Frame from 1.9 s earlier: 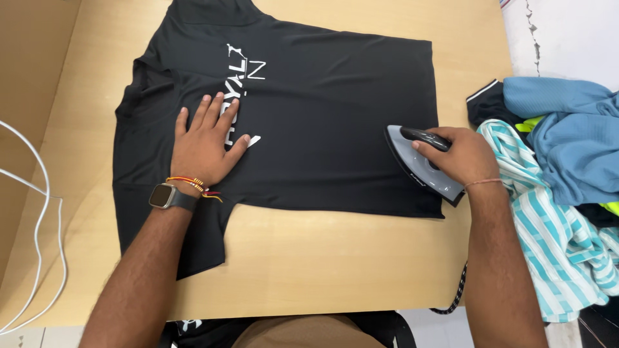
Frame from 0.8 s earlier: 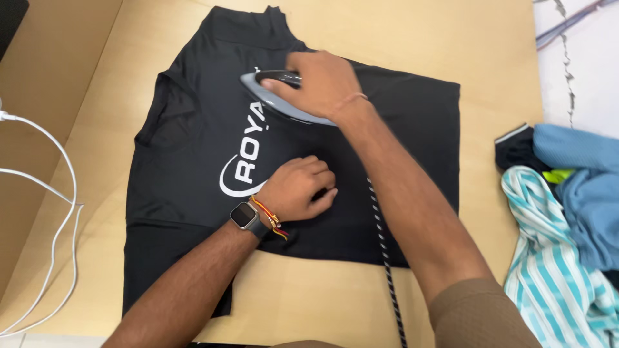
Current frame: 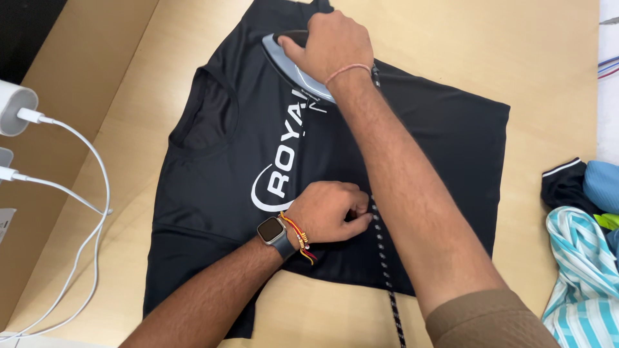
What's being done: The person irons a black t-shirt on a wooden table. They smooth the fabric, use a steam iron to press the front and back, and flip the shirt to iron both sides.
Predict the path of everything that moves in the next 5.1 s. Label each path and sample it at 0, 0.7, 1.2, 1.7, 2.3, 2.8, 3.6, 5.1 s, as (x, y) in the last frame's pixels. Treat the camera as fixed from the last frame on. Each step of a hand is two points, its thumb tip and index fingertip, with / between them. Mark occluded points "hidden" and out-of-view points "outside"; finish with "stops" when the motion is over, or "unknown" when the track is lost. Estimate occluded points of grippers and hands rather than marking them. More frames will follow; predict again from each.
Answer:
black t-shirt with white logo: (324, 176) (324, 176) (324, 176) (331, 194) (342, 218) (340, 217) (346, 213) (341, 204)
grey and black steam iron: (304, 70) (373, 108) (433, 175) (431, 173) (431, 175) (433, 173) (430, 176) (432, 182)
left hand: (367, 220)/(354, 218) (368, 220)/(344, 221) (387, 267)/(378, 253) (329, 66)/(309, 31) (338, 197)/(332, 182) (363, 176)/(361, 164) (421, 48)/(401, 21) (340, 128)/(339, 87)
right hand: (281, 42)/(319, 44) (356, 79)/(391, 92) (418, 155)/(449, 162) (417, 158)/(447, 162) (417, 159)/(446, 161) (417, 158)/(446, 157) (418, 163)/(446, 165) (415, 164)/(446, 167)

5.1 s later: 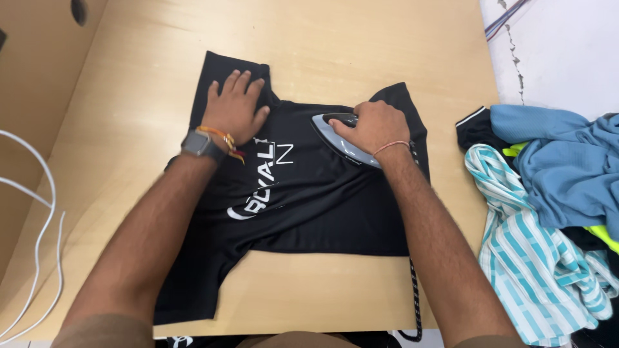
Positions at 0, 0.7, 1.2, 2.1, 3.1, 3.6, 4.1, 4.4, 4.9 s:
grey and black steam iron: (350, 138) (351, 137) (350, 134) (225, 94) (244, 65) (249, 52) (244, 58) (300, 125) (397, 124)
left hand: (268, 110)/(260, 77) (278, 96)/(264, 56) (258, 155)/(248, 129) (255, 175)/(246, 160) (252, 174)/(243, 132) (254, 167)/(241, 123) (257, 168)/(234, 121) (253, 160)/(233, 121) (249, 159)/(233, 121)
right hand: (331, 125)/(360, 125) (333, 125)/(362, 127) (333, 114)/(363, 120) (198, 87)/(231, 78) (221, 58)/(251, 53) (223, 36)/(255, 36) (222, 50)/(255, 44) (280, 116)/(306, 107) (387, 102)/(412, 101)

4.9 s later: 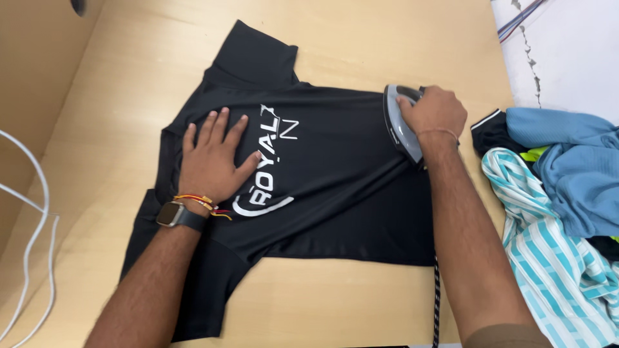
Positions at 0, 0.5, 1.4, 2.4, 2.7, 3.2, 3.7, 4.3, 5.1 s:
grey and black steam iron: (408, 122) (407, 114) (388, 124) (425, 111) (423, 107) (379, 113) (313, 133) (424, 134) (263, 147)
left hand: (258, 156)/(242, 117) (251, 153)/(223, 113) (250, 107)/(234, 71) (228, 75)/(215, 41) (220, 67)/(214, 36) (241, 116)/(231, 80) (232, 129)/(213, 94) (234, 128)/(215, 92) (212, 134)/(209, 102)
right hand: (398, 99)/(424, 98) (394, 97)/(418, 89) (371, 112)/(395, 103) (418, 91)/(436, 83) (418, 87)/(438, 82) (376, 101)/(374, 80) (304, 116)/(303, 89) (419, 115)/(423, 91) (261, 134)/(255, 105)

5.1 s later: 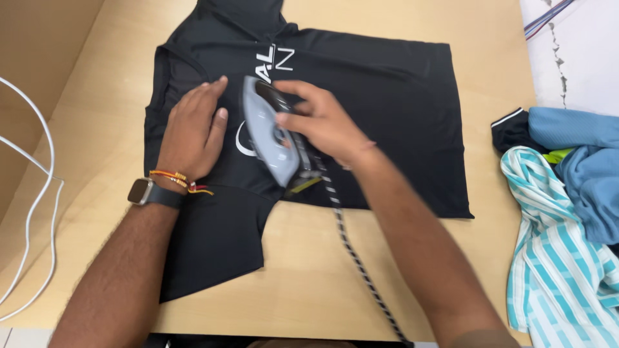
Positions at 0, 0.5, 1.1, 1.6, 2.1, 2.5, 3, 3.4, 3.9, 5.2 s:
black t-shirt with white logo: (300, 116) (300, 116) (300, 116) (300, 116) (300, 116) (300, 116) (323, 107) (313, 111) stops
grey and black steam iron: (277, 131) (355, 144) (458, 164) (331, 182) (418, 185) (467, 174) (365, 166) (243, 187) (245, 217) (544, 231)
left hand: (224, 113)/(224, 78) (249, 137)/(228, 91) (249, 141)/(227, 96) (268, 150)/(271, 120) (270, 169)/(258, 116) (270, 160)/(259, 111) (219, 115)/(225, 111) (211, 109)/(220, 104) (222, 125)/(224, 102) (233, 204)/(222, 143)
right hand: (276, 117)/(272, 86) (358, 122)/(355, 96) (473, 136)/(473, 121) (333, 163)/(326, 133) (424, 166)/(421, 145) (480, 152)/(475, 138) (383, 158)/(367, 123) (233, 175)/(211, 147) (235, 216)/(207, 191) (514, 232)/(519, 241)

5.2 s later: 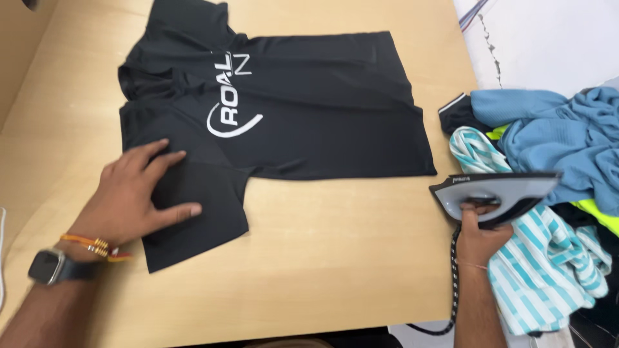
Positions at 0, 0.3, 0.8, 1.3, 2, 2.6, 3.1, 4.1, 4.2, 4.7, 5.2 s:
black t-shirt with white logo: (269, 108) (273, 108) (266, 112) (225, 205) (277, 114) (275, 94) (279, 105) (251, 99) (252, 101) (249, 106) (260, 106)
left hand: (196, 211)/(180, 154) (186, 207)/(163, 150) (167, 198)/(165, 184) (36, 98)/(49, 129) (231, 137)/(222, 97) (245, 183)/(244, 132) (222, 206)/(231, 143) (196, 140)/(197, 113) (204, 141)/(204, 113) (200, 144)/(198, 116) (204, 160)/(203, 131)
right hand: (469, 204)/(474, 211) (525, 232)/(545, 242) (374, 177)/(372, 154) (459, 120)/(447, 118) (338, 141)/(356, 113) (348, 115)/(353, 119) (370, 158)/(389, 140) (374, 136)/(377, 125) (366, 135)/(374, 125) (410, 127)/(417, 124) (347, 143)/(365, 119)

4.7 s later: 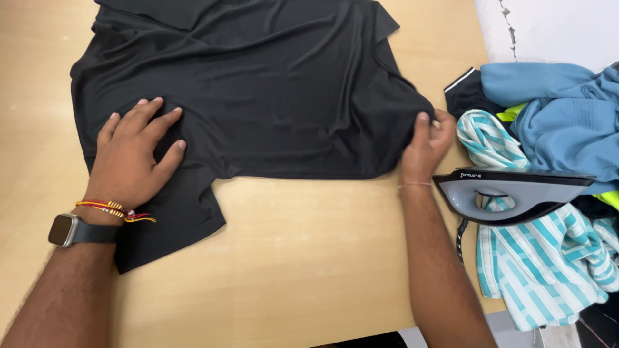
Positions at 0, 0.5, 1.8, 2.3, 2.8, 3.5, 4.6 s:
black t-shirt with white logo: (237, 95) (251, 94) (254, 61) (254, 79) stops
grey and black steam iron: (506, 195) (506, 195) (506, 195) (506, 195) (511, 193) (355, 122) (184, 162)
left hand: (182, 145)/(177, 111) (189, 163)/(185, 128) (244, 126)/(233, 75) (246, 191)/(230, 127) (241, 181)/(214, 134) (187, 140)/(174, 137) (96, 104)/(128, 113)
right hand: (422, 114)/(429, 110) (351, 135)/(372, 107) (323, 67)/(344, 54) (353, 138)/(361, 115) (493, 200)/(538, 195) (353, 122)/(378, 101) (145, 174)/(156, 147)

